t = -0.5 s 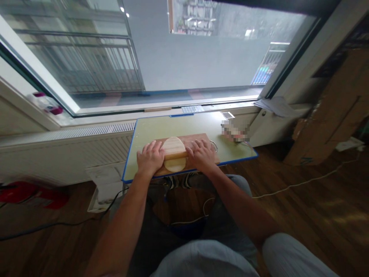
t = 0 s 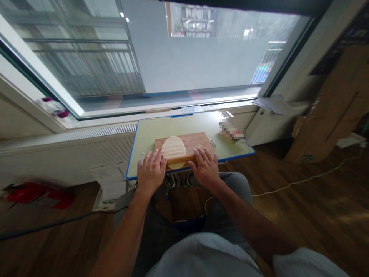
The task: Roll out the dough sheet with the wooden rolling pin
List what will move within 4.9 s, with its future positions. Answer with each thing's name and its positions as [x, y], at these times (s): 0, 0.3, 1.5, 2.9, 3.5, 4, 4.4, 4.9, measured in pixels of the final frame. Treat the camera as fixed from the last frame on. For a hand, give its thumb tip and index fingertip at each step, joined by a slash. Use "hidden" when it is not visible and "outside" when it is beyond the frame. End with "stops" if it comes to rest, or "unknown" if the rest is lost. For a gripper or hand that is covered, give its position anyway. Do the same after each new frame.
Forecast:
wooden rolling pin: [178, 160] [178, 161] [175, 151] [176, 157] [176, 150] [175, 146] [175, 143] [174, 139]
left hand: [164, 158]/[163, 151] [164, 161]/[163, 152] [163, 141]/[162, 138] [166, 167]/[164, 156] [165, 147]/[164, 141] [165, 139]/[164, 138] [164, 134]/[164, 135] [161, 127]/[161, 131]
right hand: [190, 160]/[194, 150] [191, 164]/[194, 152] [185, 139]/[186, 137] [190, 163]/[189, 153] [184, 145]/[186, 138] [182, 138]/[183, 137] [180, 133]/[182, 134] [179, 123]/[185, 128]

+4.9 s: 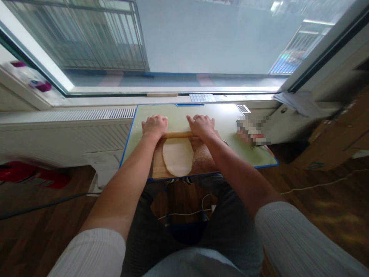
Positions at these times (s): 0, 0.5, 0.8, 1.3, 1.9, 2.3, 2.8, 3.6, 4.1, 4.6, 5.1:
wooden rolling pin: [179, 135] [179, 136] [179, 138] [180, 141] [181, 147] [181, 146] [181, 141] [180, 135] [180, 138] [180, 142] [180, 149]
left hand: [164, 118]/[164, 122] [165, 122]/[166, 124] [167, 127]/[167, 127] [167, 132]/[167, 134] [169, 148]/[167, 137] [171, 149]/[168, 138] [171, 136]/[170, 131] [169, 125]/[170, 128] [170, 131]/[171, 133] [169, 139]/[169, 134] [169, 156]/[166, 143]
right hand: [188, 115]/[194, 122] [190, 122]/[192, 125] [191, 127]/[192, 127] [189, 135]/[190, 137] [192, 149]/[195, 137] [191, 145]/[192, 138] [190, 137]/[192, 133] [190, 130]/[190, 130] [189, 134]/[190, 136] [191, 140]/[194, 133] [193, 156]/[198, 142]

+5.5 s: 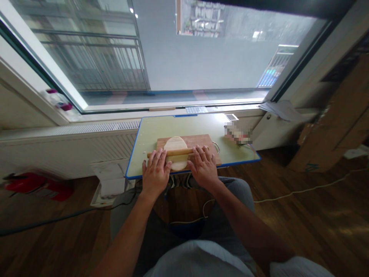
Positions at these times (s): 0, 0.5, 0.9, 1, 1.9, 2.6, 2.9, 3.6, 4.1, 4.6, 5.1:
left hand: [169, 162]/[166, 150] [169, 153]/[167, 143] [168, 145]/[167, 138] [168, 142]/[168, 137] [167, 147]/[168, 142] [168, 152]/[167, 148] [166, 141]/[167, 141] [165, 138]/[163, 137] [164, 142]/[163, 139] [163, 146]/[163, 144] [164, 150]/[163, 147]
right hand: [190, 161]/[193, 148] [188, 153]/[192, 142] [186, 146]/[191, 137] [185, 144]/[190, 136] [186, 148]/[191, 139] [188, 154]/[191, 145] [188, 142]/[188, 142] [190, 139]/[191, 140] [190, 142]/[190, 142] [191, 145]/[194, 140] [193, 150]/[195, 143]

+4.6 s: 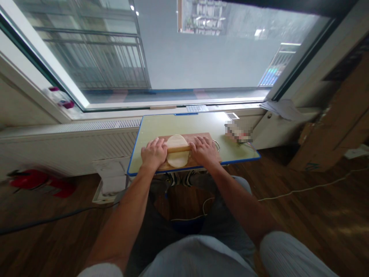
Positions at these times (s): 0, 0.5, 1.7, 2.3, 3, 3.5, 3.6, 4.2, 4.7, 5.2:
wooden rolling pin: [178, 149] [179, 151] [180, 157] [181, 157] [179, 151] [178, 148] [178, 147] [178, 143] [177, 141] [177, 137]
left hand: [164, 144]/[164, 141] [166, 148]/[164, 145] [167, 163]/[165, 153] [167, 163]/[164, 152] [167, 146]/[166, 142] [167, 140]/[167, 140] [167, 139]/[167, 139] [167, 132]/[166, 133] [166, 126]/[165, 129] [167, 118]/[166, 122]
right hand: [192, 143]/[194, 138] [193, 147]/[196, 141] [196, 163]/[200, 150] [196, 162]/[200, 151] [190, 149]/[197, 140] [189, 142]/[194, 138] [188, 141]/[193, 138] [187, 137]/[186, 136] [185, 128]/[190, 130] [186, 122]/[191, 128]

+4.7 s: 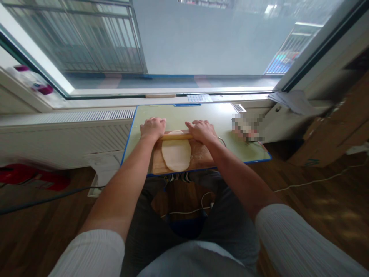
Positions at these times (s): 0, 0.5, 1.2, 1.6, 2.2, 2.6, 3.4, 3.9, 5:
wooden rolling pin: [176, 137] [177, 133] [178, 137] [177, 134] [176, 130] [177, 133] [179, 138] [179, 144] [177, 146]
left hand: [164, 119]/[163, 123] [165, 110]/[164, 114] [169, 130]/[168, 129] [169, 125]/[168, 125] [164, 121]/[165, 123] [166, 127]/[165, 130] [166, 138]/[164, 133] [166, 150]/[165, 139] [158, 140]/[159, 138]
right hand: [186, 122]/[191, 125] [188, 115]/[192, 121] [185, 131]/[191, 125] [184, 127]/[189, 127] [185, 122]/[189, 127] [186, 129]/[188, 131] [189, 140]/[192, 132] [191, 151]/[194, 140] [194, 142]/[197, 136]

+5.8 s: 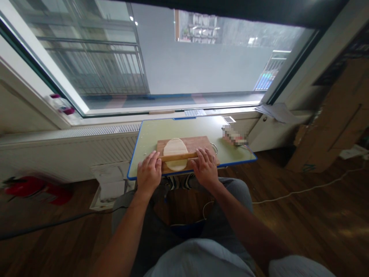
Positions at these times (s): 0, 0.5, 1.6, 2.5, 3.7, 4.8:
left hand: [159, 159]/[160, 152] [159, 158]/[161, 157] [159, 160]/[160, 155] [160, 158]/[160, 154] [166, 164]/[166, 155] [167, 149]/[168, 146]
right hand: [193, 161]/[195, 150] [194, 154]/[196, 154] [194, 161]/[195, 158] [194, 157]/[196, 154] [193, 167]/[193, 159] [188, 151]/[190, 145]

